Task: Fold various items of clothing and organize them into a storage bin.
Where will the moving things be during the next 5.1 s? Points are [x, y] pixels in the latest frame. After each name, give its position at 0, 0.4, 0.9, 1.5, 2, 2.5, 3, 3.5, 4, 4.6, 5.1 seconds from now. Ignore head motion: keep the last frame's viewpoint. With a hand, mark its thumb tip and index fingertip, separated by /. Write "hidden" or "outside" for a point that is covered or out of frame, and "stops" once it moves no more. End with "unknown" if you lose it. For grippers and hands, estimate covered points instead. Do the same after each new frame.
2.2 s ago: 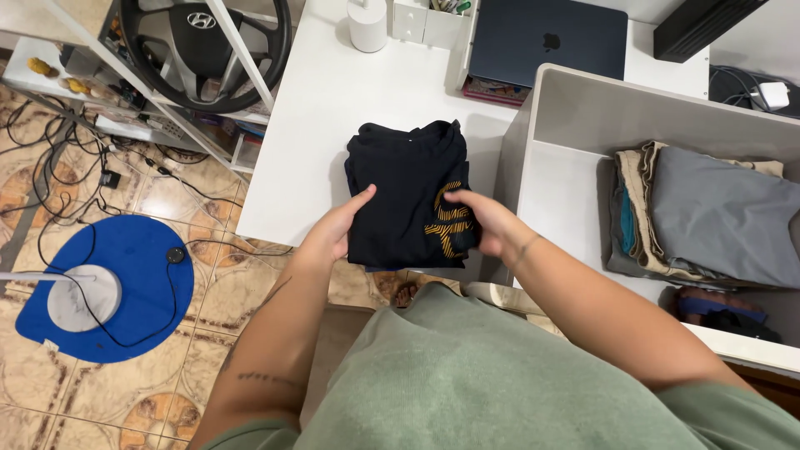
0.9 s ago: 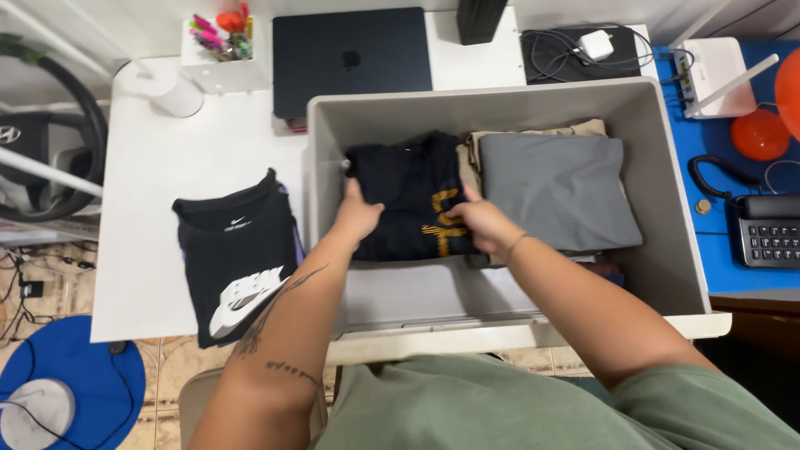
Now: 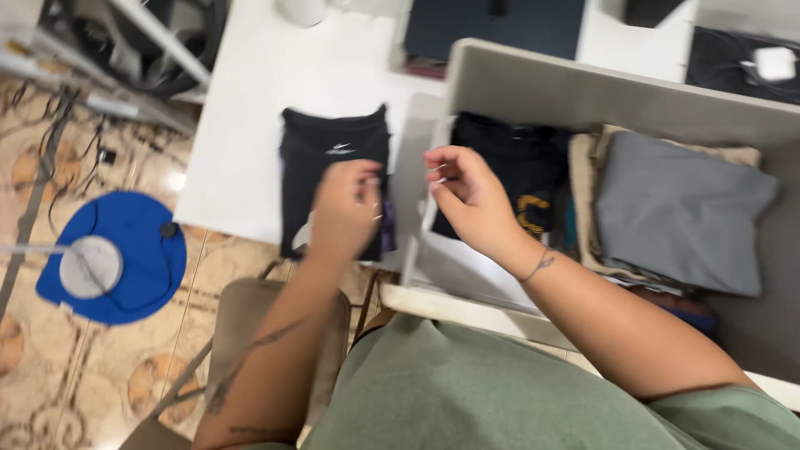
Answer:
black T-shirt with white Nike logo: [328, 156] [345, 188] [330, 191] [328, 182] [527, 179] [538, 201] [508, 186] [516, 200] stops
purple shirt: [389, 219] [389, 219] [389, 219] [389, 219] [389, 219] [389, 219] [389, 219] [389, 219] [345, 183] [346, 195] [449, 165]
left hand: [372, 180]/[373, 167] [306, 237]/[291, 236] [291, 241]/[295, 240] [285, 194]/[306, 195] [464, 218]/[486, 191] [506, 207]/[490, 164] [492, 258]/[486, 227] [310, 235]/[273, 225] [310, 221]/[323, 216] [304, 209]/[324, 215] [376, 193]/[401, 162]
right hand: [437, 187]/[430, 159] [366, 224]/[402, 201] [356, 237]/[374, 228] [350, 206]/[346, 208] [600, 233]/[570, 212] [590, 215]/[580, 194] [529, 238]/[538, 187] [396, 219]/[384, 190] [373, 222]/[412, 207] [362, 225]/[362, 216] [496, 231]/[478, 186]

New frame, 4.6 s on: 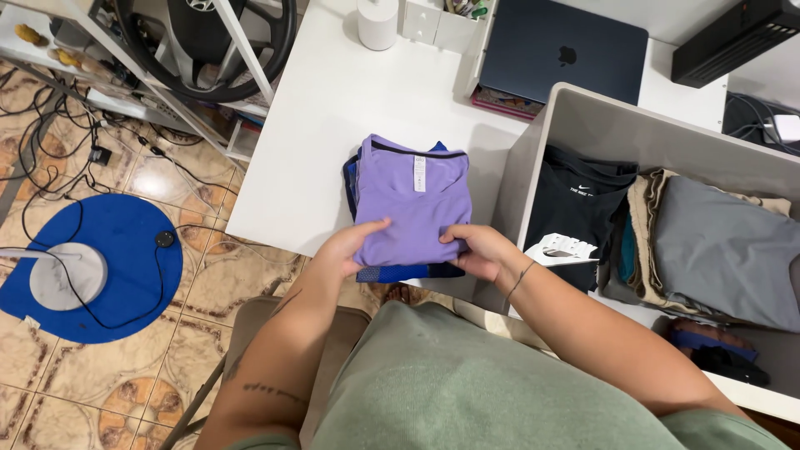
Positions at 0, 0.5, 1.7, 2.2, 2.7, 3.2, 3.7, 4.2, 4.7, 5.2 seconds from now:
purple shirt: [412, 204] [564, 182] [565, 204] [623, 214] stops
blue shirt with gray panels: [400, 271] [400, 271] [400, 271] [420, 217] [408, 191] [409, 209] [615, 190] [635, 199] [576, 208] [569, 207]
left hand: [382, 215]/[392, 221] [536, 206]/[536, 179] [570, 233]/[564, 209] [400, 262]/[375, 260] [385, 234]/[390, 233] [376, 208]/[390, 214] [583, 199]/[572, 160] [609, 201]/[587, 163] [546, 246]/[528, 207] [533, 248]/[533, 235]
right hand: [444, 234]/[437, 224] [632, 245]/[603, 204] [596, 251]/[626, 200] [513, 235]/[507, 210] [468, 186]/[461, 204] [457, 239]/[441, 195] [698, 235]/[698, 182] [685, 248]/[700, 194] [598, 253]/[614, 215] [547, 227]/[555, 181]

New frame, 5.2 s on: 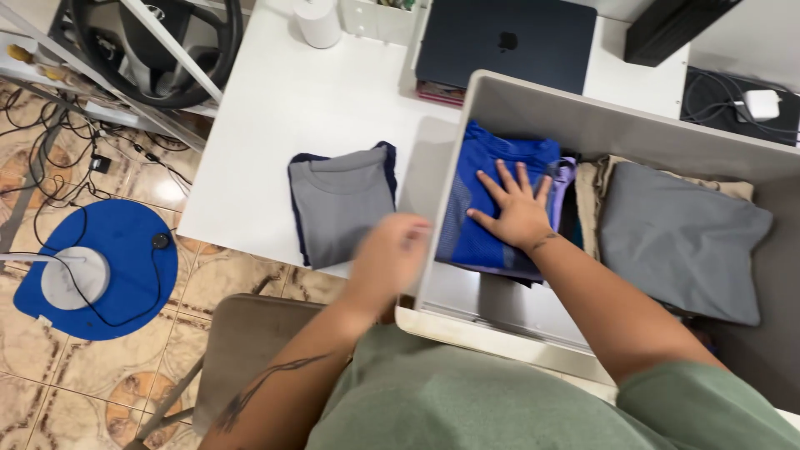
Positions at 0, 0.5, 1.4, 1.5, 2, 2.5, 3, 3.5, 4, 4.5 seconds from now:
blue shirt with gray panels: [498, 200] [543, 144] stops
gray T-shirt stacked with navy shirt: [342, 204] [341, 202] [520, 141] [576, 149] [535, 213] [514, 211] stops
stack of folded gray and khaki pants: [678, 241] [678, 241] [678, 241] [678, 241] [678, 241] [678, 241] [686, 236] [669, 239] [697, 244] [699, 244]
bundle of dark folded small garments: [678, 346] [678, 346] [678, 346] [678, 346] [678, 346] [678, 346] [678, 346] [678, 346] [678, 346] [650, 342]
left hand: [422, 237]/[425, 224] [329, 221]/[297, 216] [457, 161]/[446, 116] [519, 166]/[493, 118] [511, 230]/[510, 184] [526, 200]/[523, 167] [640, 255]/[603, 207] [627, 270]/[587, 205] [661, 284]/[644, 246] [556, 276]/[545, 252]
right hand: [467, 220]/[477, 173] [346, 187]/[368, 181] [565, 195]/[595, 126] [618, 210]/[656, 144] [555, 250]/[599, 215] [533, 208]/[540, 176] [749, 235]/[770, 214] [715, 243]/[742, 221] [693, 237]/[735, 205] [669, 359]/[627, 330]

